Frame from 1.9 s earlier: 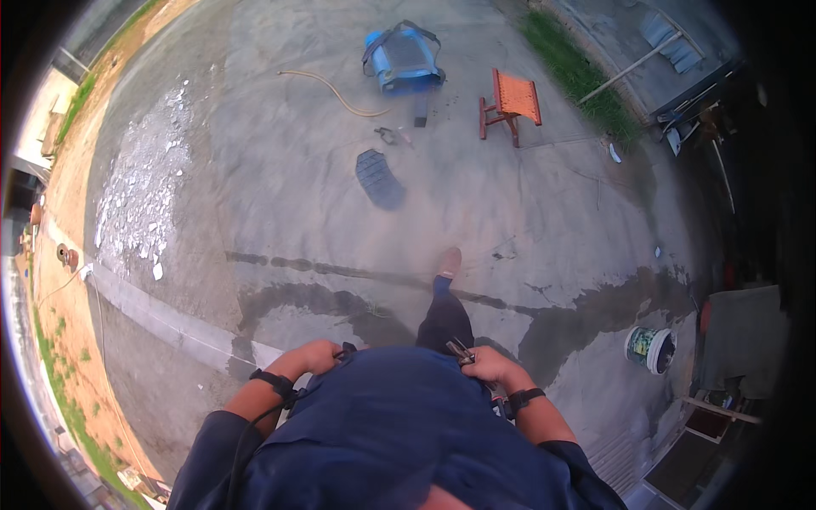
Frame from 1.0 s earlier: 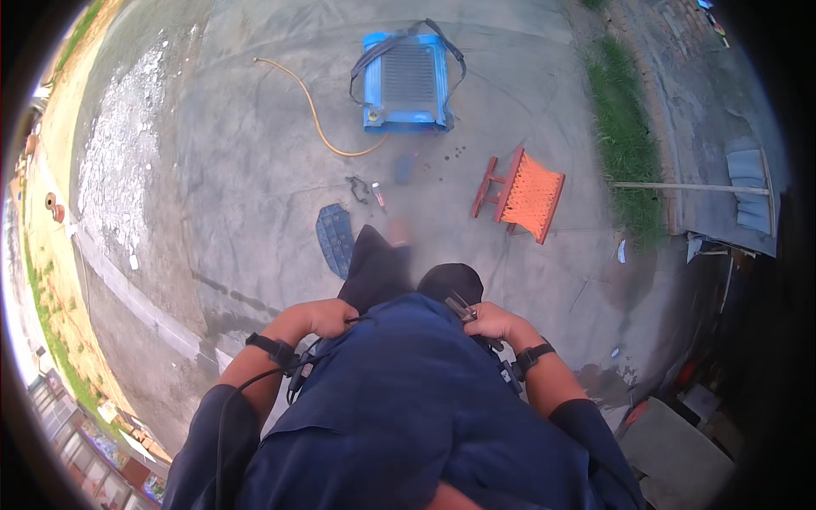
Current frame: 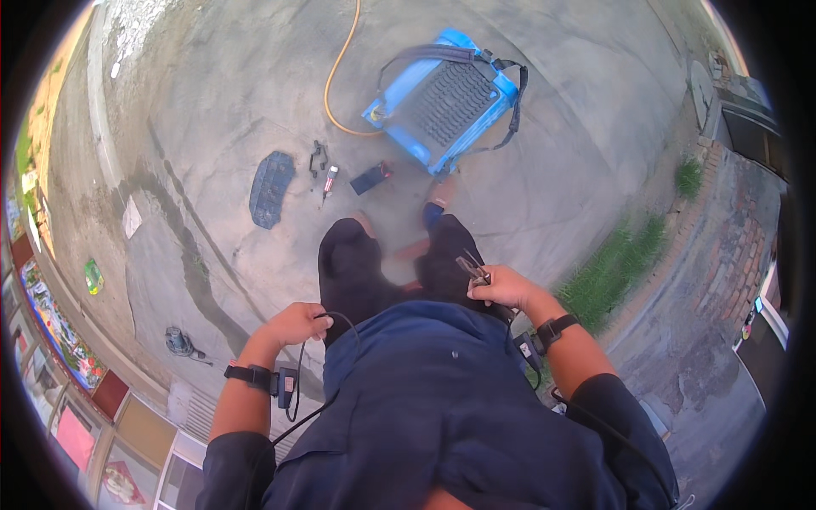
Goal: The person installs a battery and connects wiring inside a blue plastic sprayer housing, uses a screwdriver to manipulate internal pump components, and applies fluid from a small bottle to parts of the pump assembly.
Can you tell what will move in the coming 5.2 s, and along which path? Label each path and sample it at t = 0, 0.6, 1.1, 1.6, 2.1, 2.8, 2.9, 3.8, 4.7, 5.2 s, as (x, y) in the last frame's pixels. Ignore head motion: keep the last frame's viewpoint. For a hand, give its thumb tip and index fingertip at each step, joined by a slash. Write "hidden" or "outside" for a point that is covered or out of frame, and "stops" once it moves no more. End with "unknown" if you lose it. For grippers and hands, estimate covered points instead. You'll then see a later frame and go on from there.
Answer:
rusty pliers: (473, 272) (448, 210) (422, 215) (401, 195) (378, 189) (353, 187) stops
red-handled screwdriver: (482, 270) (452, 195) (428, 208) (406, 194) (399, 169) (414, 157) (416, 157) (417, 165) stops
left hand: (331, 323)/(326, 330) (342, 298)/(350, 292) (423, 230)/(418, 220) (414, 209)/(405, 202) (397, 196)/(386, 185) (371, 187)/(365, 182) (369, 188)/(362, 181) stops
right hand: (469, 300)/(473, 298) (431, 211)/(433, 210) (409, 217)/(410, 217) (392, 198)/(394, 193) (392, 174)/(386, 177) (418, 155)/(403, 158) (421, 156)/(406, 160) (417, 164)/(410, 164) stops

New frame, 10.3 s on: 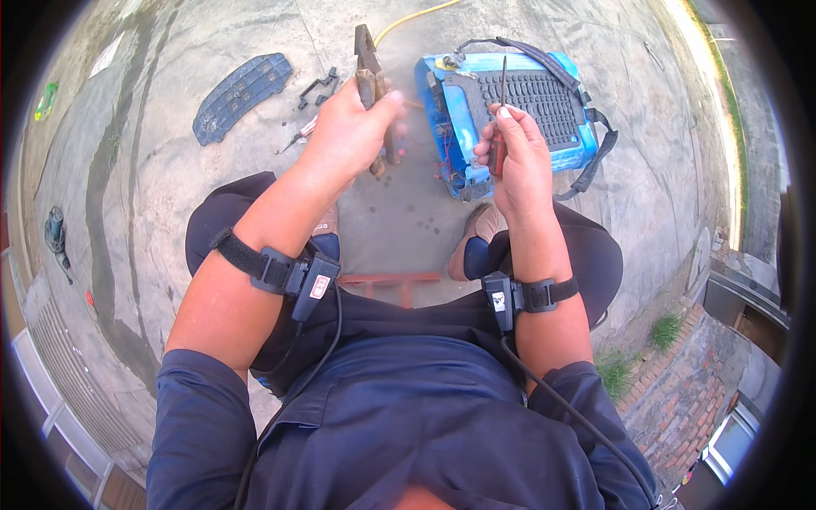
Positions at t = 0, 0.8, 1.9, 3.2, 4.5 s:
blue plastic backpack sprayer: (507, 119) (507, 119) (504, 114) (495, 103) (516, 137)
black rectangular battery: hidden (372, 144) (372, 144) (360, 148) (444, 83)
rusty pliers: (372, 91) (321, 57) (272, 211) hidden hidden
red-handled screwdriver: (501, 113) (513, 124) hidden (465, 189) (584, 175)
left hand: (398, 94)/(390, 88) (343, 47)/(344, 45) (272, 226)/(260, 217) (340, 172)/(346, 143) (368, 130)/(400, 34)
right hand: (502, 111)/(492, 109) (493, 119)/(490, 117) (469, 200)/(469, 195) (485, 186)/(481, 183) (575, 188)/(568, 151)

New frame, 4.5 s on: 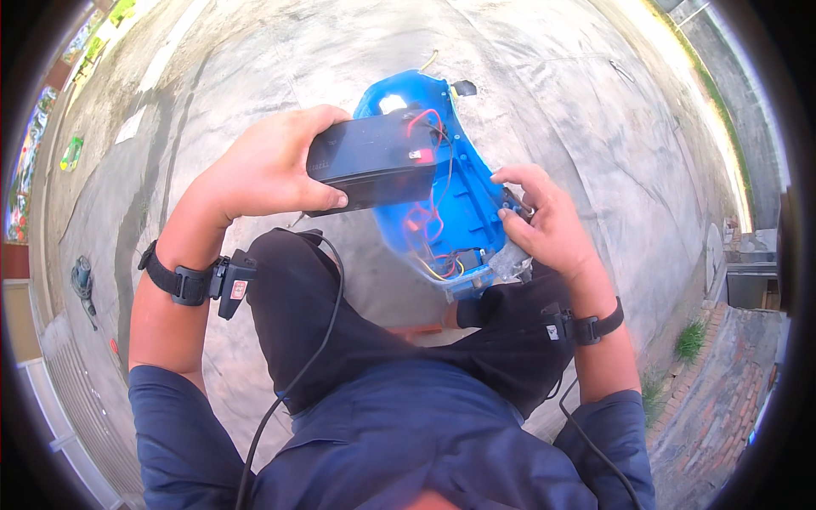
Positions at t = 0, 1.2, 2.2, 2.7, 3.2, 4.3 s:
blue plastic backpack sprayer: (440, 185) (426, 252) (428, 248) (431, 247) (429, 245) (424, 239)
black rectangular battery: (371, 159) (388, 210) (463, 262) (473, 270) (462, 260) (466, 254)
red-handled screwdriver: (514, 201) (508, 217) (510, 217) (514, 216) (515, 215) (529, 208)
left hand: (331, 199)/(345, 129) (343, 246)/(365, 179) (420, 269)/(463, 229) (432, 275)/(473, 237) (429, 270)/(466, 233) (416, 269)/(432, 247)
right hand: (508, 214)/(495, 186) (503, 233)/(473, 212) (499, 235)/(479, 219) (498, 234)/(479, 218) (497, 232)/(478, 216) (506, 225)/(501, 206)

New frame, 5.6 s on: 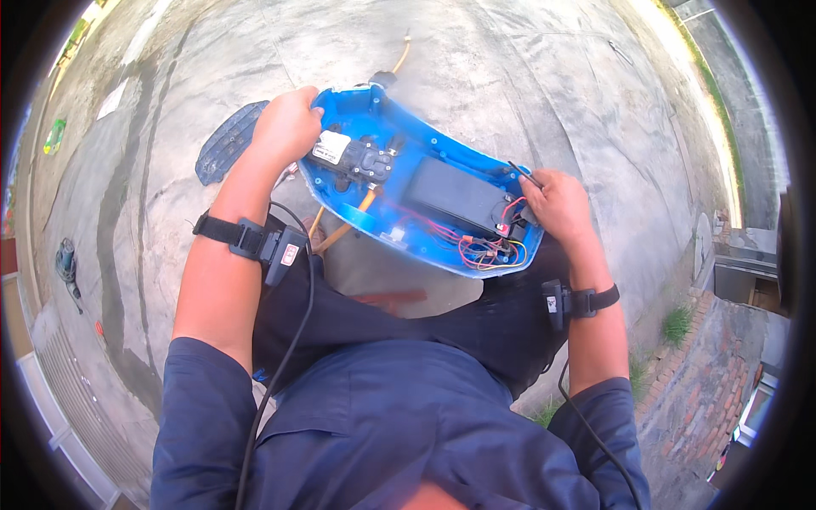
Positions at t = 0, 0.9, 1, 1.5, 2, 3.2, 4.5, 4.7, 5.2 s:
blue plastic backpack sprayer: (414, 185) (402, 134) (399, 134) (400, 140) (395, 142) (405, 144) stops
black rectangular battery: (456, 198) (456, 198) (456, 198) (456, 198) (456, 198) (456, 198) (456, 198) (456, 198) (434, 154)
red-handled screwdriver: (530, 178) (521, 106) (516, 104) (515, 103) (533, 106) (393, 78) (421, 102) (419, 107) (493, 59)
left hand: (318, 111)/(313, 108) (286, 101)/(280, 95) (281, 97)/(276, 88) (293, 84)/(287, 63) (304, 96)/(302, 72) (348, 83)/(354, 79) (359, 157)/(347, 124) (357, 156)/(345, 124) (412, 174)/(435, 119)
right hand: (521, 184)/(535, 193) (505, 106)/(508, 106) (501, 104)/(503, 107) (495, 108)/(500, 110) (507, 110)/(511, 111) (417, 77)/(420, 65) (421, 99)/(438, 97) (420, 104)/(435, 102) (526, 58)/(522, 67)

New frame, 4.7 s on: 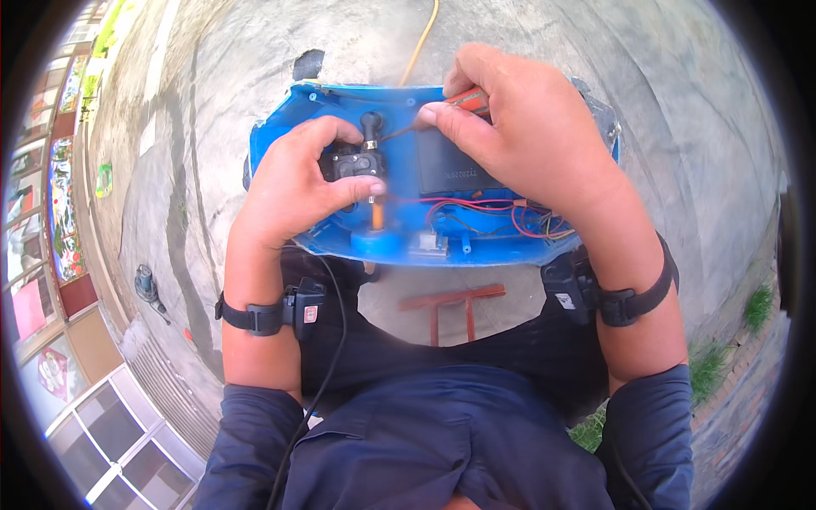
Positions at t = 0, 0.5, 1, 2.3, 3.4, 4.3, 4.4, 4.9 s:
black rectangular battery: (469, 163) (503, 160) (510, 160) (488, 380) (455, 290) (469, 285) stops
red-handled screwdriver: (439, 115) (537, 11) (546, 10) (507, 35) (447, 131) (441, 135) (441, 122) (439, 119)
left hand: (377, 191)/(354, 147) (451, 206)/(469, 126) (464, 194)/(472, 118) (438, 382)/(472, 313) (425, 312)/(459, 265) stops
right hand: (438, 112)/(462, 99) (588, 3)/(586, 19) (593, 6)/(588, 24) (534, 28)/(537, 28) (468, 133)/(474, 130) (464, 121)/(469, 137) (466, 117)/(470, 131) (471, 117)/(460, 119)

